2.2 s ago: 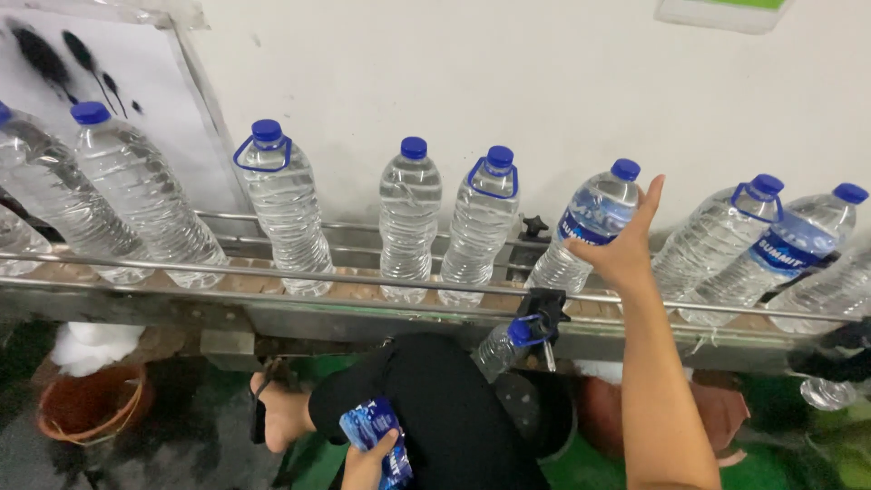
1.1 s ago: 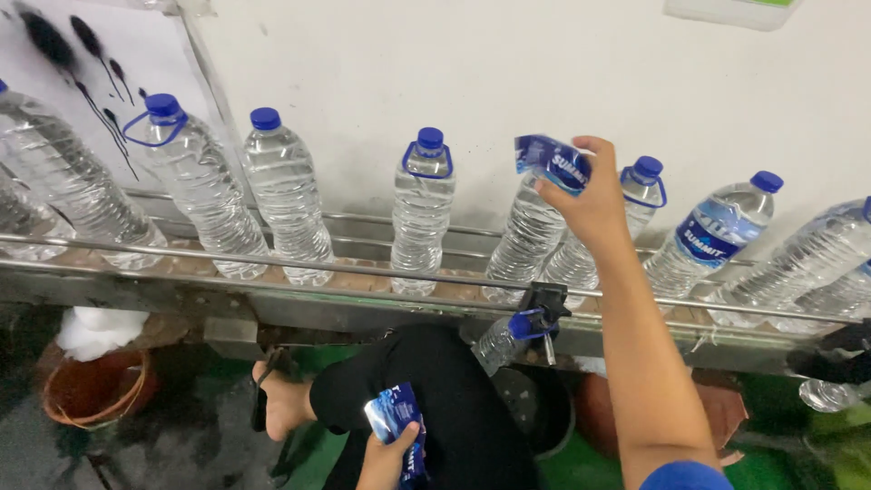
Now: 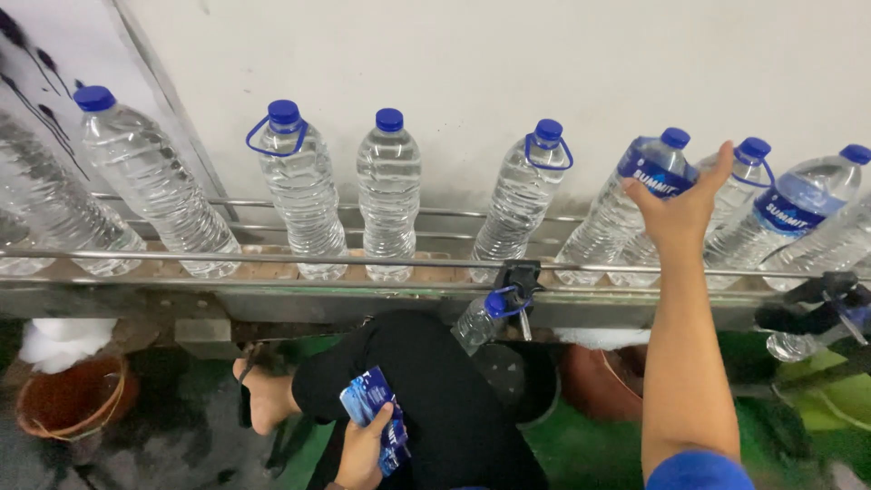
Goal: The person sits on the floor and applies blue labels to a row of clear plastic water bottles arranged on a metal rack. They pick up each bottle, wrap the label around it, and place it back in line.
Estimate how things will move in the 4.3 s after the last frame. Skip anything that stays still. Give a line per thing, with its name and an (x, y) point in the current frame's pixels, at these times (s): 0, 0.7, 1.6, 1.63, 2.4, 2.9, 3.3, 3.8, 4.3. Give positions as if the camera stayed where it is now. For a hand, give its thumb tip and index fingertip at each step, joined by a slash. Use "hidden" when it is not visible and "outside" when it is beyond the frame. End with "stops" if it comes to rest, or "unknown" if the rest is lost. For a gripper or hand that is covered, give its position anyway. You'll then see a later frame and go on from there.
stack of blue labels: (377, 418) (418, 379) (431, 396) (429, 398) (409, 393) (402, 406) (380, 408) (372, 405) (357, 406)
blue Summit sleeve label: (656, 170) (812, 201) (812, 201) (812, 201) hidden hidden hidden hidden hidden
blue Summit sleeve label: hidden (445, 359) (625, 140) (634, 141) (740, 156) (740, 156) (740, 156) hidden hidden
blue Summit sleeve label: hidden hidden hidden hidden (451, 260) (409, 128) (472, 148) (544, 190) (692, 198)
left hand: (390, 399)/(384, 399) (434, 357)/(432, 349) (441, 379)/(428, 372) (440, 379)/(428, 373) (421, 372)/(425, 373) (412, 392)/(410, 388) (389, 394)/(385, 394) (381, 391)/(376, 390) (373, 390)/(369, 392)
right hand: (626, 180)/(728, 145) (452, 377)/(445, 358) (599, 163)/(670, 124) (610, 160)/(675, 123) (459, 289)/(467, 296) (399, 149)/(413, 131) (461, 183)/(517, 99) (513, 216)/(585, 164) (354, 389)/(348, 356)

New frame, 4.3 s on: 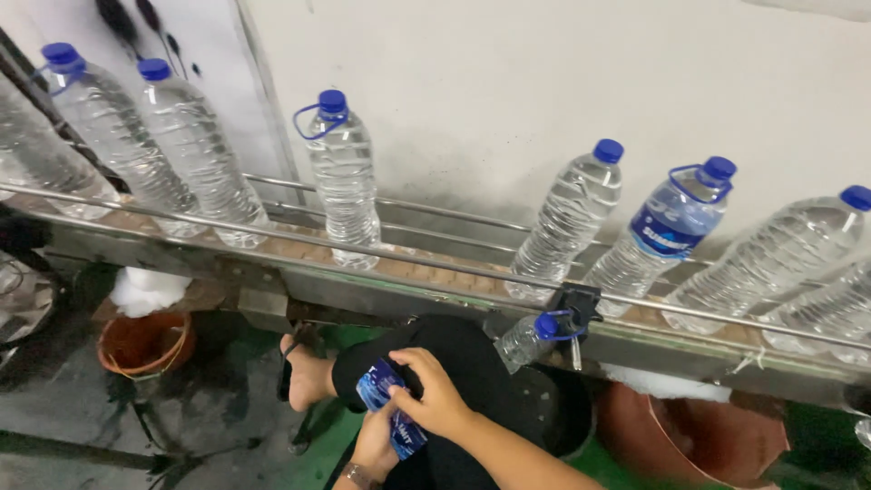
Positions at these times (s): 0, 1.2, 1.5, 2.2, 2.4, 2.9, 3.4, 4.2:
stack of blue labels: (391, 407) (398, 412) (398, 405) (394, 404) (395, 405) (400, 403) (433, 401) (443, 415)
blue Summit sleeve label: hidden (450, 312) (553, 144) (623, 184) (667, 188) (708, 232) (773, 248) (773, 248)
blue Summit sleeve label: hidden hidden hidden hidden hidden hidden (480, 386) (696, 117)
left hand: (407, 394)/(403, 395) (403, 391)/(412, 388) (409, 394)/(409, 392) (404, 389)/(405, 390) (404, 390)/(405, 390) (414, 387)/(409, 381) (451, 383)/(456, 395) (458, 405)/(458, 399)
right hand: (391, 390)/(389, 356) (459, 342)/(463, 332) (547, 162)/(564, 148) (590, 213)/(620, 141) (639, 213)/(729, 144) (657, 257)/(778, 222) (499, 398)/(489, 392) (666, 126)/(682, 166)

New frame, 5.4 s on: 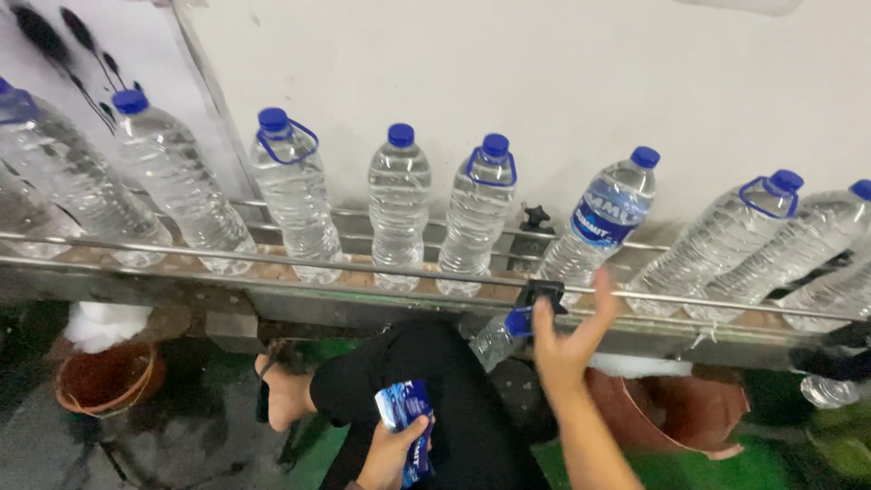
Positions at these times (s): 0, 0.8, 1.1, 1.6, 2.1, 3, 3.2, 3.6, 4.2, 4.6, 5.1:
stack of blue labels: (407, 427) (365, 450) (405, 423) (426, 403) (431, 411) (440, 398) (450, 403) (433, 398) (404, 399) (423, 408) (418, 409)
blue Summit sleeve label: hidden hidden (460, 384) (579, 259) (684, 178) (813, 151) (813, 151) (813, 151) (813, 151) hidden hidden
blue Summit sleeve label: hidden hidden hidden hidden hidden (615, 203) (623, 132) (635, 200) (716, 200) stops
blue Summit sleeve label: hidden hidden hidden hidden hidden hidden hidden hidden (451, 399) (550, 147) (615, 167)
left hand: (426, 412)/(422, 409) (389, 443)/(382, 443) (435, 419)/(425, 419) (446, 403)/(447, 404) (454, 404)/(449, 401) (459, 385)/(462, 386) (466, 394)/(472, 394) (454, 393)/(447, 384) (427, 382)/(430, 376) (439, 399)/(442, 399) (432, 401)/(423, 393)
right hand: (534, 307)/(592, 280) (437, 465)/(422, 414) (440, 442)/(426, 383) (539, 354)/(535, 338) (643, 209)/(721, 164) (579, 287)/(581, 298) (608, 173)/(620, 161) (601, 230)/(681, 208) (468, 399)/(458, 396) (535, 170)/(547, 151) (584, 197)/(631, 150)

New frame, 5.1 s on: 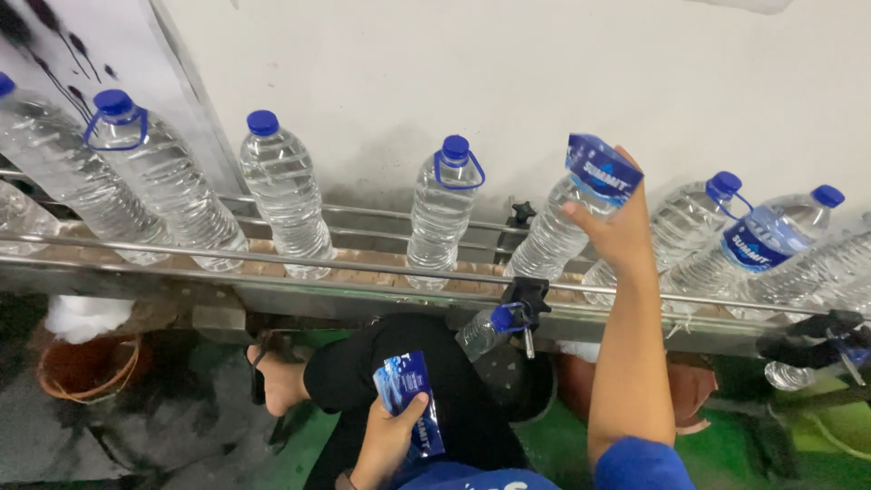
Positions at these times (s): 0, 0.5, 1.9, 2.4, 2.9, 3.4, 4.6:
stack of blue labels: (410, 402) (411, 403) (403, 411) (408, 404) (399, 412) (400, 418) (380, 421)
blue Summit sleeve label: (602, 173) (659, 193) hidden hidden hidden hidden hidden
blue Summit sleeve label: hidden hidden (481, 192) (630, 246) (630, 246) (630, 246) hidden
blue Summit sleeve label: hidden hidden hidden hidden (470, 293) (514, 197) (633, 232)
left hand: (423, 395)/(414, 385) (425, 394)/(416, 387) (412, 394)/(408, 389) (418, 395)/(408, 385) (413, 394)/(417, 397) (413, 401)/(408, 399) (391, 403)/(396, 402)
right hand: (572, 203)/(618, 156) (645, 205)/(723, 180) (508, 195)/(572, 132) (524, 275)/(594, 246) (470, 321)/(470, 315) (492, 210)/(561, 153) (422, 294)/(427, 282)

